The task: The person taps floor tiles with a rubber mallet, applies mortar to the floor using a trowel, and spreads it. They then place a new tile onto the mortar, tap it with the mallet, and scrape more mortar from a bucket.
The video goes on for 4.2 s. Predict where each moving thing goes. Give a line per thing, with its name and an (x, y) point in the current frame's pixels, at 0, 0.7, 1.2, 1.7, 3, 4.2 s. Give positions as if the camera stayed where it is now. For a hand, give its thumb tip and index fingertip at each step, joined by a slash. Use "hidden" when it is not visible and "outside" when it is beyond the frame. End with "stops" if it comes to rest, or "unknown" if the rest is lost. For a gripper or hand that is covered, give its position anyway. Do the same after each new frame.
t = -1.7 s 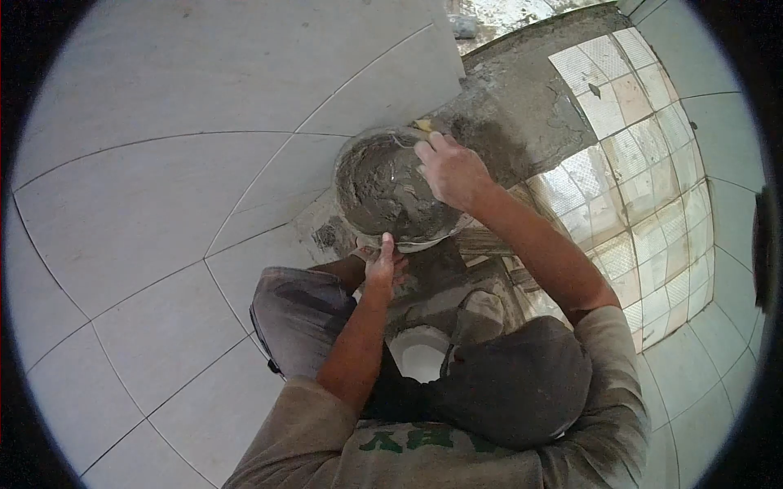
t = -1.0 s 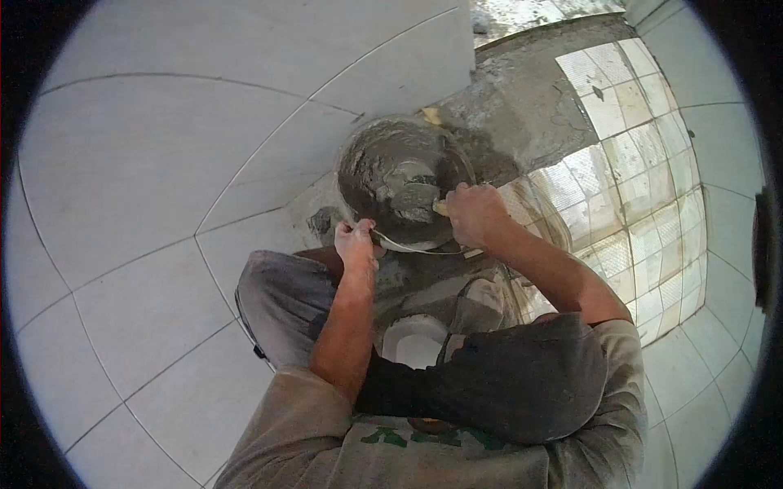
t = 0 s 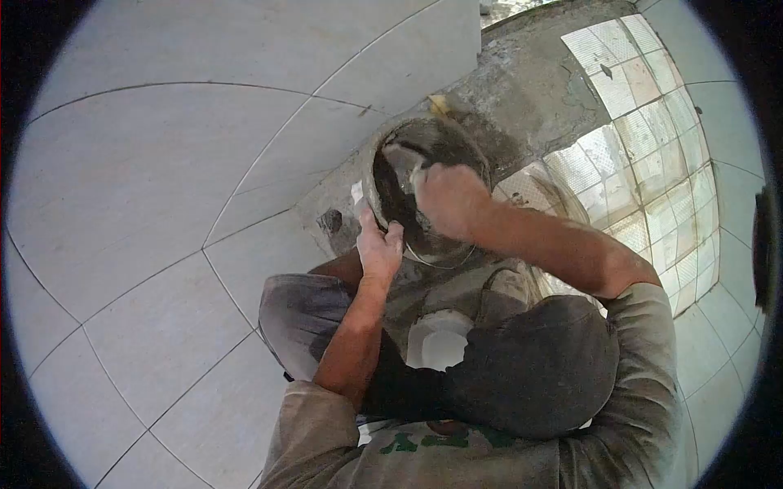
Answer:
mortar bucket: (426, 189) (434, 184) (438, 184) (444, 189) (438, 189) (437, 179)
wooden-handled trowel: (411, 165) (455, 175) (438, 186) (466, 159) (448, 230) (571, 129)
left hand: (391, 224)/(371, 202) (403, 212)/(369, 181) (406, 218)/(377, 188) (419, 216)/(390, 181) (416, 211)/(391, 183) (396, 203)/(386, 174)
right hand: (436, 203)/(433, 185) (475, 211)/(478, 195) (464, 232)/(466, 217) (487, 186)/(484, 175) (477, 263)/(482, 249) (566, 167)/(576, 162)

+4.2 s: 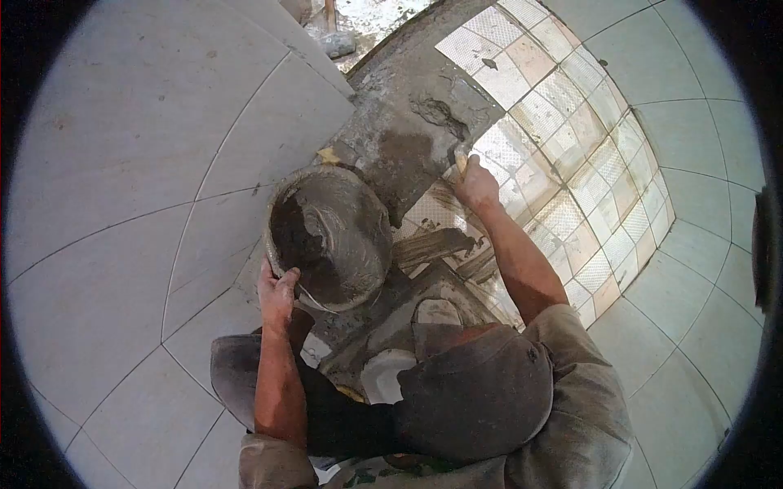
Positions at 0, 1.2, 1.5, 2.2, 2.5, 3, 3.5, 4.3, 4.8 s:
wooden-handled trowel: (455, 139) (460, 131) (463, 123) (349, 216) (351, 255) (347, 223) (334, 207) (358, 229) (356, 271)
left hand: (296, 271)/(282, 246) (288, 272)/(277, 249) (286, 271)/(275, 249) (298, 272)/(278, 251) (300, 266)/(283, 242) (310, 270)/(290, 242) (313, 271)/(291, 247) (322, 265)/(302, 237) (310, 283)/(295, 255)
right hand: (462, 179)/(472, 169) (468, 174)/(480, 163) (462, 170)/(481, 159) (384, 243)/(381, 228) (381, 272)/(381, 261) (377, 248)/(376, 238) (365, 243)/(360, 226) (383, 253)/(385, 249) (387, 296)/(392, 289)

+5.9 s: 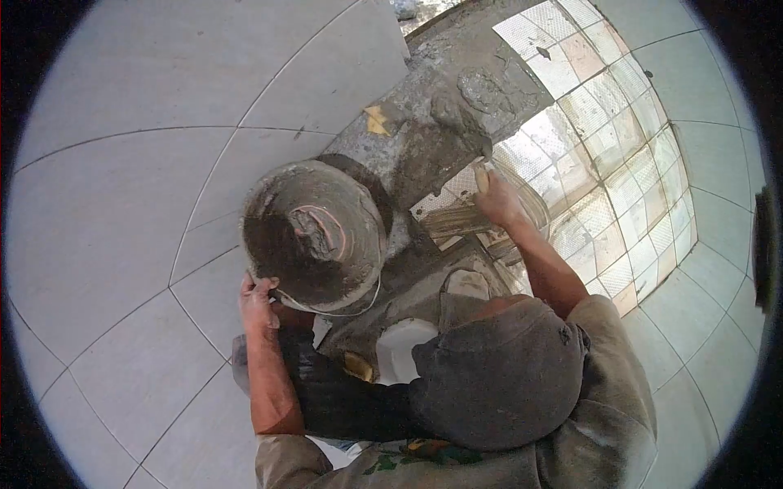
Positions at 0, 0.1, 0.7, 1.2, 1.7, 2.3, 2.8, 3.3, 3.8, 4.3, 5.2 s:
mortar bucket: (314, 236) (303, 238) (312, 234) (326, 231) (347, 230) (345, 223) (339, 221) (342, 215) (362, 221) (356, 225) (496, 159)
wooden-handled trowel: (470, 139) (469, 144) (480, 144) (485, 130) (370, 205) (368, 242) (364, 249) (327, 192) (389, 187) (374, 245) (535, 131)
left hand: (274, 284)/(267, 266) (260, 289)/(254, 274) (266, 282)/(261, 263) (282, 275)/(277, 258) (306, 261)/(290, 234) (299, 255)/(285, 232) (293, 251)/(281, 229) (306, 250)/(284, 223) (309, 229)/(293, 206) (290, 242)/(276, 211) (377, 152)/(353, 85)
right hand: (476, 195)/(484, 176) (483, 192)/(491, 176) (488, 190)/(505, 177) (489, 183)/(513, 171) (414, 236)/(400, 214) (401, 261)/(396, 243) (408, 267)/(395, 249) (367, 234)/(366, 222) (417, 237)/(416, 217) (432, 278)/(419, 257) (548, 235)/(558, 209)

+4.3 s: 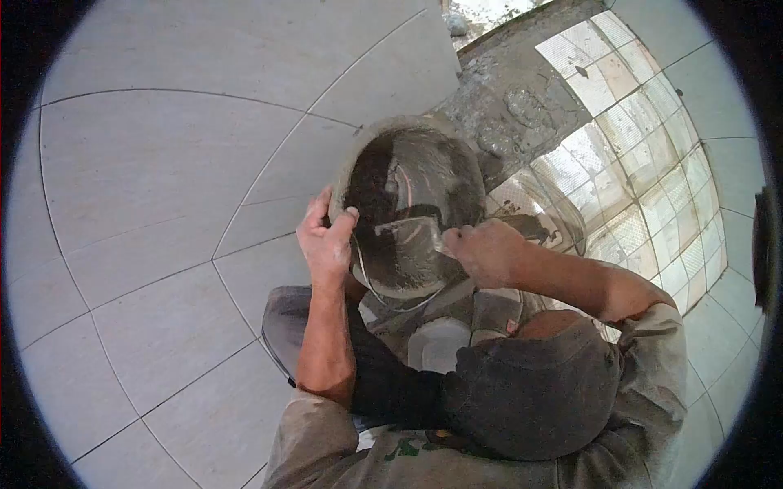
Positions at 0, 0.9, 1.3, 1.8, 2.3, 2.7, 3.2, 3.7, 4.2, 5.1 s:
mortar bucket: (410, 205) (531, 140) (545, 148) (553, 145) (545, 143) (547, 153) (558, 163) (557, 171) (581, 169) (585, 180)
wooden-handled trowel: (423, 229) (564, 125) (505, 189) (534, 132) (545, 169) (521, 168) (580, 118) (540, 188) (560, 157) (569, 177)
left hand: (349, 212)/(339, 186) (440, 120)/(423, 73) (470, 128)/(458, 76) (500, 117)/(478, 71) (470, 92)/(449, 56) (491, 103)/(469, 58) (508, 119)/(491, 72) (489, 117)/(478, 76) (542, 127)/(523, 70) (553, 136)/(544, 90)
right hand: (473, 264)/(463, 244) (579, 217)/(587, 196) (533, 253)/(534, 229) (544, 215)/(549, 183) (576, 241)/(581, 225) (541, 236)/(540, 221) (596, 205)/(603, 184) (577, 260)/(577, 222) (573, 240)/(584, 214) (581, 242)/(589, 238)

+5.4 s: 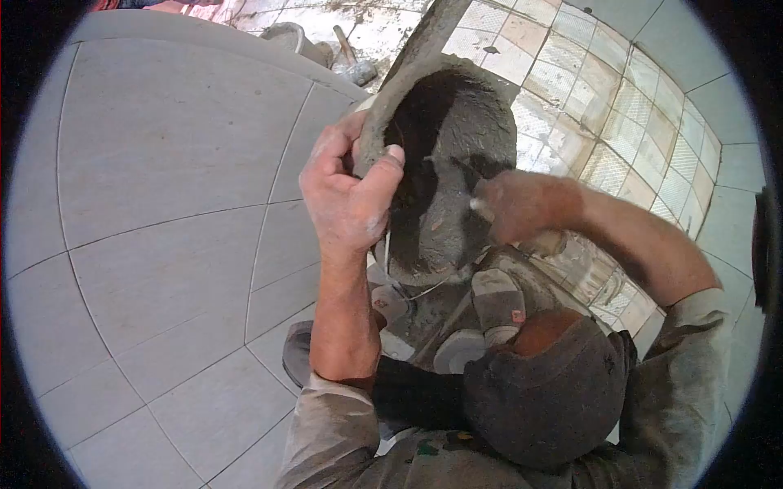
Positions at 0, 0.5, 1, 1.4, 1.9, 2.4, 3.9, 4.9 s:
mortar bucket: (436, 169) (437, 190) (346, 200) (354, 225) (350, 268) (322, 309) (339, 275) (361, 234)
wooden-handled trowel: (465, 189) (474, 177) (423, 238) (378, 241) (439, 192) (431, 193) (436, 175) (398, 242)
left hand: (392, 153)/(373, 120) (413, 168)/(399, 135) (360, 202)/(332, 161) (299, 254)/(284, 235) (306, 291)/(296, 280) (285, 339)/(276, 333) (297, 305)/(291, 294) (321, 230)/(306, 212)
right hand: (501, 227)/(497, 219) (510, 206)/(503, 194) (445, 267)/(442, 249) (448, 266)/(443, 248) (500, 221)/(483, 193) (465, 193)/(458, 184) (478, 182)/(473, 170) (442, 271)/(446, 260)

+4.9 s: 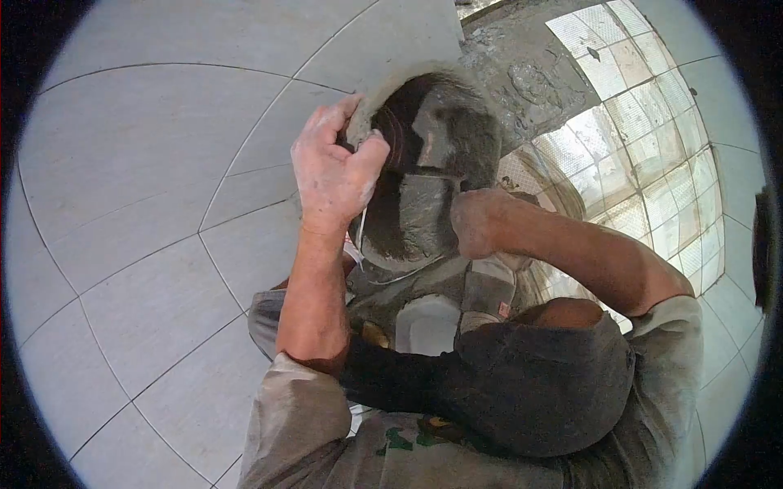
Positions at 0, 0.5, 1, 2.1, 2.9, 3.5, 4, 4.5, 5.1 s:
mortar bucket: (422, 165) (431, 160) (406, 148) (427, 156) (437, 189) (488, 162) (482, 143) (457, 174) (360, 195)
wooden-handled trowel: (438, 186) (436, 223) (450, 171) (449, 188) (454, 229) (481, 195) (471, 235) (523, 158) (507, 129)
left hand: (374, 137)/(359, 103) (402, 132)/(391, 88) (309, 162)/(292, 127) (339, 165)/(328, 122) (373, 160)/(365, 122) (446, 127)/(436, 75) (450, 115)/(437, 65) (380, 134)/(373, 103) (296, 201)/(286, 182)
right hand: (476, 242)/(481, 231) (462, 257)/(469, 251) (480, 245)/(480, 241) (477, 256)/(483, 245) (518, 269)/(518, 249) (499, 217)/(512, 216) (484, 250)/(484, 279) (566, 241)/(571, 218) (535, 175)/(530, 164)

